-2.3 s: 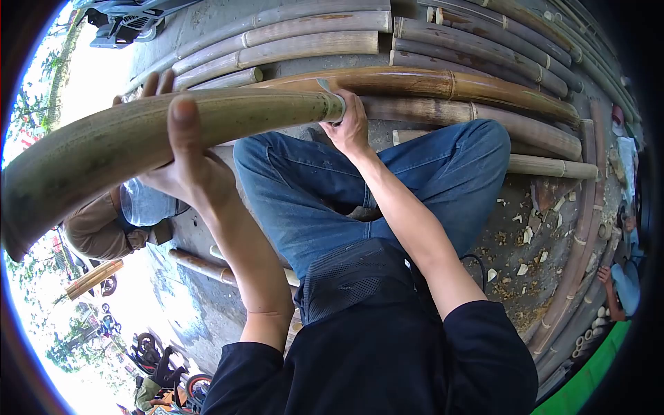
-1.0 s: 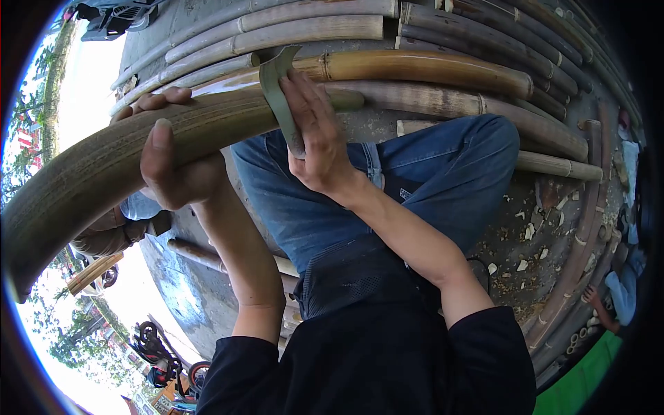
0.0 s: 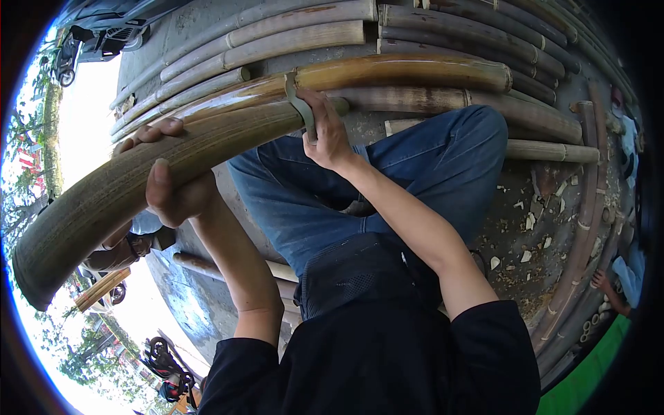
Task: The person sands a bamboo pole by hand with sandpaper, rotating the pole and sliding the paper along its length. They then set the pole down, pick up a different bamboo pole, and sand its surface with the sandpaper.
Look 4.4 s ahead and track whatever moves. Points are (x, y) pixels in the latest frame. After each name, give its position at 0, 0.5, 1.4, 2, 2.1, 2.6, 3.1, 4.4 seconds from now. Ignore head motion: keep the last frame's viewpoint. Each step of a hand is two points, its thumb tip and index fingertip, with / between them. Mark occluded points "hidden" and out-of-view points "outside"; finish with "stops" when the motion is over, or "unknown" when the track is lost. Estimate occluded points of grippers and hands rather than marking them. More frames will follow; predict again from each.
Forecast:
green bamboo pole: (182, 158) (162, 167) (188, 152) (187, 135) (188, 139) (185, 134) (184, 138) (177, 184)
pink and green sandpaper sheet: (301, 104) (347, 93) (312, 95) (351, 92) (333, 93) (313, 101) (350, 88) (306, 103)
left hand: (157, 176)/(123, 133) (174, 210)/(106, 140) (136, 190)/(106, 148) (121, 152)/(117, 133) (121, 148)/(120, 129) (118, 145)/(123, 128) (118, 147)/(122, 132) (155, 231)/(110, 174)
right hand: (310, 124)/(307, 94) (334, 109)/(347, 87) (316, 130)/(323, 84) (322, 124)/(353, 84) (319, 129)/(346, 85) (299, 124)/(336, 86) (318, 113)/(351, 82) (299, 121)/(301, 95)

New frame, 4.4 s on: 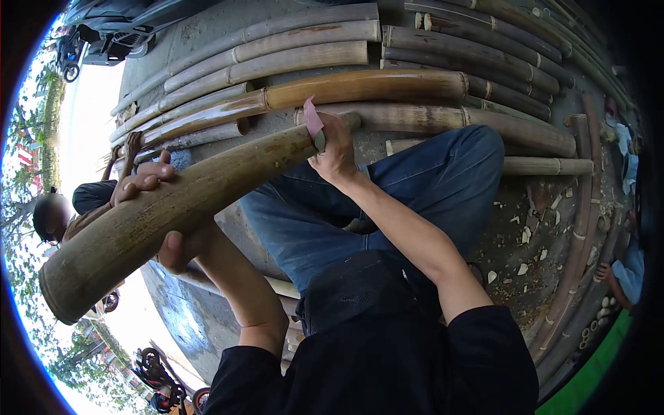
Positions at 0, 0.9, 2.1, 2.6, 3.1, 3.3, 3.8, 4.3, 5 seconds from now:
green bamboo pole: (192, 197) (192, 187) (200, 180) (196, 184) (174, 195) (172, 199) (185, 195) (189, 183) (201, 182)
pink and green sandpaper sheet: (313, 122) (324, 115) (313, 113) (323, 105) (333, 108) (313, 116) (315, 110) (320, 113) (278, 140)
left hand: (167, 243)/(122, 182) (129, 239)/(105, 197) (159, 255)/(101, 173) (163, 259)/(100, 175) (186, 263)/(112, 176) (186, 264)/(113, 184) (177, 281)/(138, 182) (193, 163)/(157, 155) (192, 178)/(157, 162)
right hand: (305, 140)/(309, 114) (325, 141)/(318, 105) (320, 142)/(319, 105) (329, 136)/(325, 106) (338, 137)/(339, 109) (318, 145)/(319, 112) (319, 140)/(324, 118) (321, 138)/(328, 117) (292, 170)/(280, 128)

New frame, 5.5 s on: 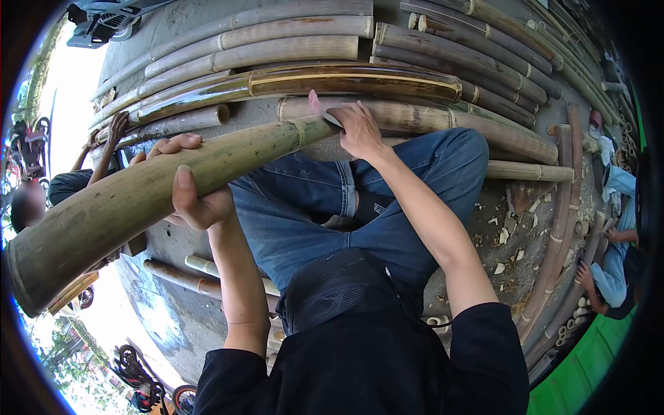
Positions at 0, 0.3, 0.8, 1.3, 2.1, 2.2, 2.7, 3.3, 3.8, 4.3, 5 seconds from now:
green bamboo pole: (176, 176) (175, 180) (176, 168) (180, 172) (191, 153) (185, 158) (175, 178) (187, 202) (184, 158) (178, 166) (178, 167)
pink and green sandpaper sheet: (323, 112) (426, 95) (495, 129) (497, 134) (497, 134) (497, 134) (497, 134) (497, 134) (497, 134) (497, 134) (500, 104)
left hand: (180, 174)/(138, 147) (178, 177)/(137, 152) (180, 163)/(139, 138) (173, 165)/(137, 145) (156, 138)/(155, 137) (161, 144)/(151, 138) (190, 193)/(158, 136) (182, 229)/(114, 172) (119, 181)/(103, 147) (125, 186)/(102, 154) (129, 190)/(103, 147)
right hand: (345, 128)/(337, 109) (428, 102)/(432, 90) (493, 127)/(512, 117) (310, 159)/(327, 108) (298, 160)/(315, 114) (314, 151)/(317, 113) (296, 148)/(296, 116) (298, 138)/(303, 109) (325, 135)/(333, 102) (446, 102)/(457, 88) (499, 97)/(497, 93)

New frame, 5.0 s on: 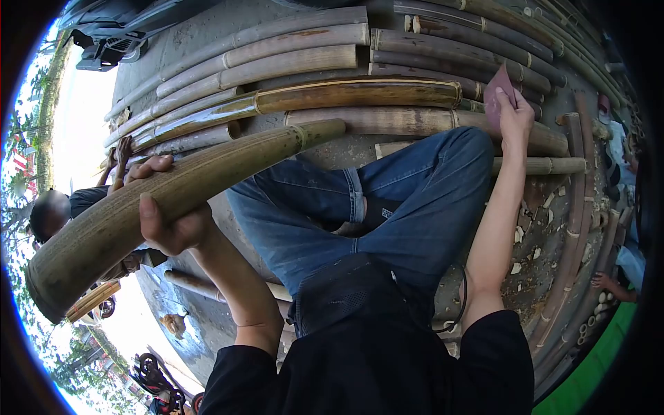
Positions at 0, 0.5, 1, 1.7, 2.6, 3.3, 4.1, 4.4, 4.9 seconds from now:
green bamboo pole: (185, 184) (184, 181) (188, 174) (187, 175) (174, 196) (188, 190) (195, 192) (189, 200) (185, 212)
pink and green sandpaper sheet: (498, 98) (329, 118) (329, 114) (319, 117) (312, 124) (331, 117) (333, 118) (314, 124) (321, 124)
left hand: (142, 204)/(119, 168) (134, 190)/(138, 165) (140, 181)/(134, 157) (140, 187)/(135, 154) (157, 215)/(124, 175) (146, 227)/(122, 189) (140, 237)/(130, 203) (148, 244)/(128, 206) (168, 257)/(141, 204)
right hand: (496, 91)/(495, 86) (340, 140)/(332, 118) (336, 136)/(328, 114) (335, 138)/(324, 117) (323, 144)/(310, 117) (334, 147)/(332, 119) (334, 149)/(331, 121) (324, 149)/(312, 121) (320, 152)/(321, 125)

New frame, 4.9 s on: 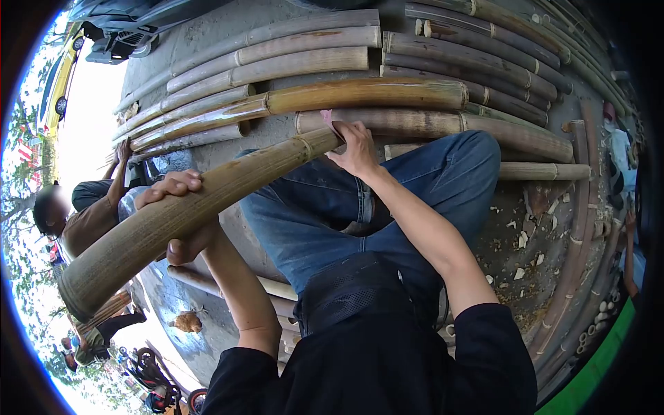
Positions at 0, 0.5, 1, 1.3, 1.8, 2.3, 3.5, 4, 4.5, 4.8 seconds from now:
green bamboo pole: (197, 202) (202, 197) (217, 190) (212, 186) (213, 191) (207, 195) (208, 175) stops
pink and green sandpaper sheet: (332, 123) (346, 109) (311, 117) (344, 108) (344, 112) (319, 116) (329, 116) (323, 113) (339, 112) (327, 113)
left hand: (177, 247)/(153, 192) (181, 224)/(150, 186) (205, 230)/(173, 171) (198, 226)/(168, 172) (202, 235)/(171, 180) (198, 235)/(171, 181) (196, 194)/(170, 141) (197, 183)/(168, 134) (192, 183)/(165, 136) (186, 185)/(163, 140)
right hand: (330, 151)/(332, 125) (336, 137)/(347, 109) (323, 141)/(317, 109) (344, 134)/(343, 102) (339, 139)/(342, 106) (317, 144)/(322, 111) (318, 145)/(332, 111) (321, 145)/(329, 111) (326, 141)/(341, 108) (323, 140)/(330, 111)

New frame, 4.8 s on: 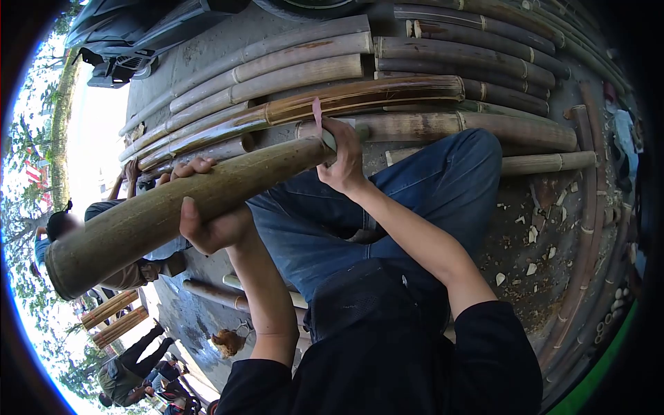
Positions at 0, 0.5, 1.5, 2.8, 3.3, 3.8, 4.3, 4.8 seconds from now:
green bamboo pole: (205, 195) (205, 213) (202, 201) (203, 214) (208, 238) (218, 216) (216, 218) (214, 207)
pink and green sandpaper sheet: (322, 127) (338, 115) (313, 128) (306, 136) (342, 119) (350, 120) (318, 133) (311, 132)
left hand: (188, 209)/(164, 168) (210, 272)/(180, 171) (189, 200)/(145, 177) (195, 225)/(152, 192) (210, 283)/(137, 226) (219, 201)/(172, 192) (219, 215)/(171, 191) (224, 206)/(174, 173)
right hand: (321, 153)/(323, 124) (329, 134)/(340, 116) (314, 155)/(318, 126) (313, 158)/(311, 135) (339, 137)/(344, 120) (346, 142)/(353, 118) (319, 161)/(321, 129) (315, 161)/(316, 130)

